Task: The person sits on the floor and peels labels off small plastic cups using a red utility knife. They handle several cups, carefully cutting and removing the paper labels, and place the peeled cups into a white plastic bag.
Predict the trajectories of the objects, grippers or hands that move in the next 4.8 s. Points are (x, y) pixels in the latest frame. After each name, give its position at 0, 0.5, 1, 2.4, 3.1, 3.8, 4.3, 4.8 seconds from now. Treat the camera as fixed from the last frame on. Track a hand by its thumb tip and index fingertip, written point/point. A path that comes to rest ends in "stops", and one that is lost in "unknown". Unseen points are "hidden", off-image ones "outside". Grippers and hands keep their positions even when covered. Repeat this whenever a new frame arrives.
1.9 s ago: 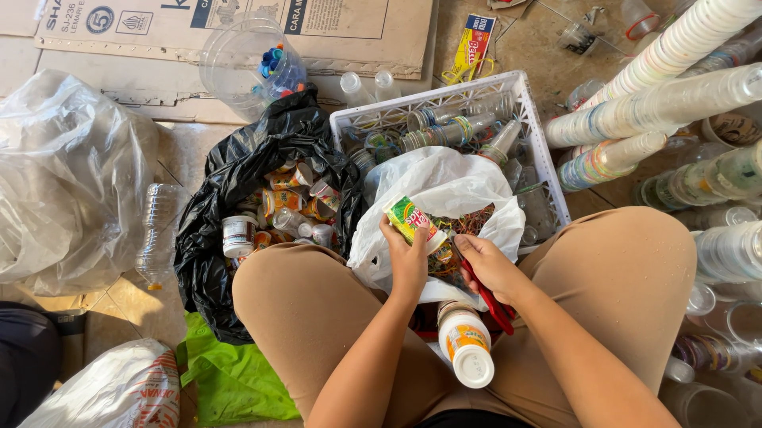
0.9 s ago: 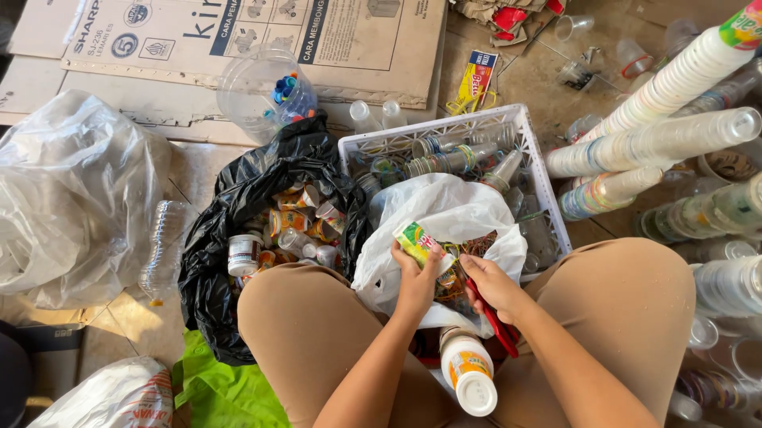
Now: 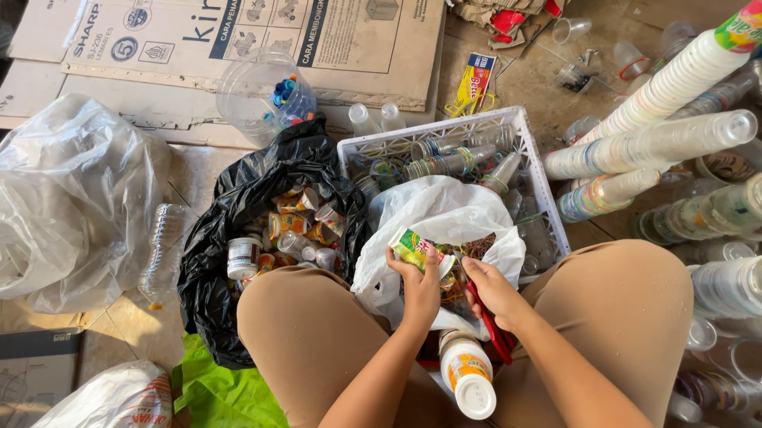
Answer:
green and yellow labelled plastic cup: (423, 252) (435, 256) (423, 252) (423, 250) (421, 251) (379, 241) (416, 320) (478, 384)
red utility knife: (487, 319) (483, 313) (488, 320) (487, 322) (487, 327) (521, 320) (547, 314) (502, 312)
left hand: (434, 248)/(391, 248) (459, 270)/(407, 243) (438, 258)/(391, 238) (434, 248)/(388, 240) (428, 249)/(384, 243) (377, 240)/(346, 241) (457, 349)/(373, 274) (487, 415)/(485, 356)
right hand: (469, 260)/(459, 276) (468, 254)/(465, 280) (475, 256)/(468, 293) (469, 259)/(464, 290) (465, 262)/(461, 294) (450, 287)/(473, 286) (456, 279)/(493, 304) (470, 265)/(470, 302)

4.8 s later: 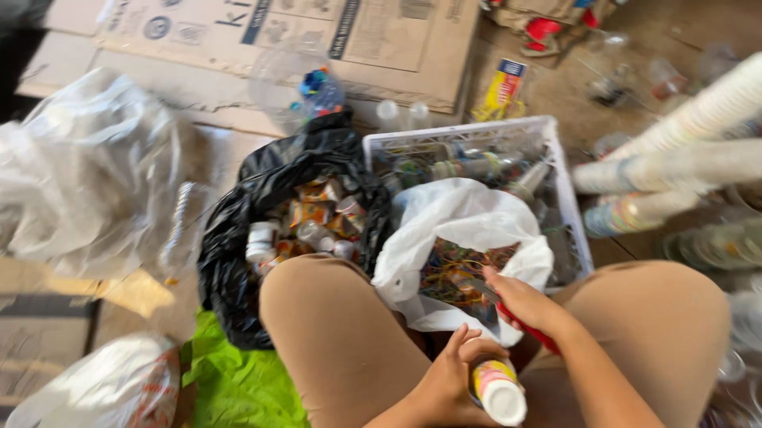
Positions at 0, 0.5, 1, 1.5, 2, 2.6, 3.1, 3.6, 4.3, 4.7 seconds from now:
green and yellow labelled plastic cup: (498, 388) (503, 386) (508, 384) stops
red utility knife: (519, 319) (548, 329) (560, 314) (558, 314) (538, 315) (551, 302) (529, 311) (532, 316) (524, 300) (582, 295)
orange Ale-Ale plastic cup: hidden hidden (287, 296) (285, 292) (530, 273) (522, 281) (497, 286) (493, 277) (486, 266) (472, 264)
left hand: (503, 420)/(504, 360) (282, 316)/(267, 303) (300, 307)/(283, 313) (286, 327)/(282, 311) (513, 324)/(500, 266) (500, 292)/(513, 252) (497, 282)/(482, 246) (498, 278)/(489, 247) (497, 280)/(485, 250) (487, 269)/(476, 240)
right hand: (490, 269)/(487, 306) (517, 301)/(522, 333) (518, 294)/(524, 297) (509, 298)/(509, 296) (536, 308)/(526, 232) (519, 309)/(521, 261) (495, 312)/(491, 267) (497, 315)/(492, 262) (521, 260)/(509, 266) (523, 264)/(517, 263)

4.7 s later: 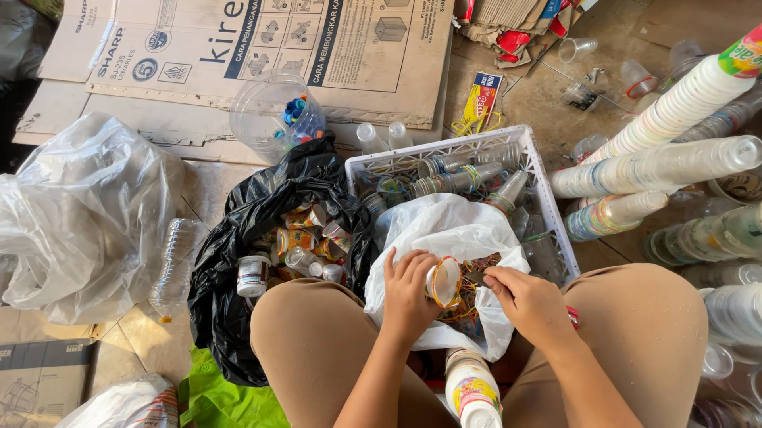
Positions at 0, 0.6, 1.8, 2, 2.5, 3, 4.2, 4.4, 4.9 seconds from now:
red utility knife: (548, 307) (532, 309) (480, 316) (480, 319) (477, 322) (500, 317) (483, 322) (475, 314) (474, 321)
orange Ale-Ale plastic cup: (438, 282) (439, 284) (425, 274) (424, 273) (427, 269) (423, 267) (447, 300) (444, 296) (437, 291)
left hand: (455, 286)/(439, 259) (449, 283)/(444, 258) (434, 262)/(418, 246) (430, 259)/(415, 245) (427, 256)/(417, 242) (439, 284)/(418, 244) (468, 308)/(455, 269) (461, 302)/(449, 268) (454, 285)/(435, 261)
right hand: (489, 279)/(486, 278) (475, 285)/(475, 279) (460, 285)/(452, 292) (459, 285)/(451, 298) (459, 291)/(448, 300) (484, 281)/(478, 293) (478, 275)/(468, 309) (468, 267)/(455, 286) (466, 280)/(459, 303)

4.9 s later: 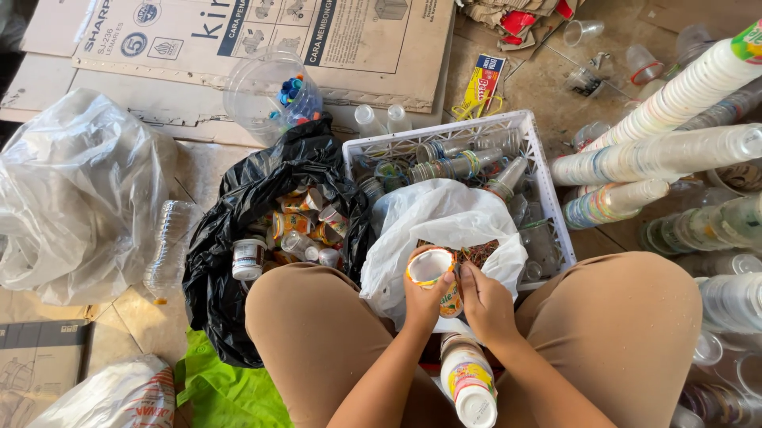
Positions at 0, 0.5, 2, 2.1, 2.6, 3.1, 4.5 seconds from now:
red utility knife: (474, 309) (477, 298) (476, 299) (476, 299) (478, 303) (481, 305) (505, 315)
left hand: (455, 273)/(436, 249) (449, 270)/(436, 240) (454, 265)/(433, 252) (456, 263)/(432, 256) (459, 257)/(428, 260) (462, 260)/(430, 261) (424, 249)/(432, 235)
right hand: (467, 268)/(459, 291) (476, 257)/(463, 268) (475, 252)/(465, 275) (473, 252)/(463, 277) (475, 257)/(464, 279) (469, 252)/(467, 282) (473, 261)/(468, 269)

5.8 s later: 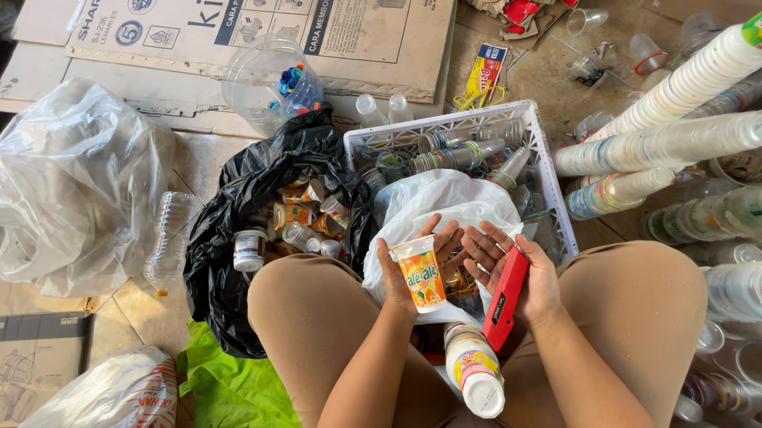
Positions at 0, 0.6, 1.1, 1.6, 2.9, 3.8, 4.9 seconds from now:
red utility knife: (505, 297) (535, 293) hidden hidden (489, 313) (494, 317) (495, 319)
orange Ale-Ale plastic cup: (420, 273) (428, 268) (425, 265) (427, 266) (451, 283) (461, 284) (464, 279)
left hand: (372, 240)/(437, 214) (396, 238)/(419, 221) (392, 236)/(416, 217) (399, 242)/(420, 217) (447, 272)/(440, 252) (460, 283)/(449, 258) (463, 274)/(446, 256)
right hand: (522, 235)/(486, 221) (484, 283)/(487, 264) unknown

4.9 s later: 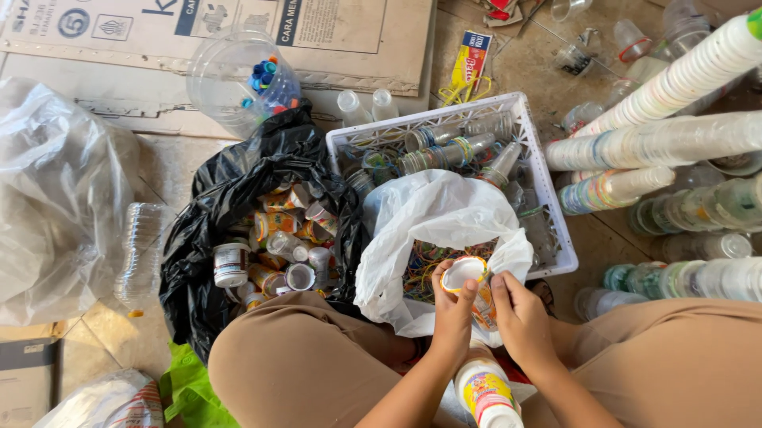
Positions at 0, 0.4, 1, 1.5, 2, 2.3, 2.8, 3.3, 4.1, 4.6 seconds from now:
red utility knife: (510, 333) (515, 328) (515, 330) (513, 330) (507, 317) (505, 321) (510, 313) (506, 324) (513, 323) (513, 322)
right hand: (495, 284)/(491, 294) (503, 274)/(498, 288) (508, 276)/(501, 287) (501, 278)/(497, 287) (497, 268)/(493, 286) (493, 274)/(490, 286) (500, 262)/(494, 279) (491, 267)/(487, 286) (500, 266)/(493, 291) (500, 264)/(492, 289)

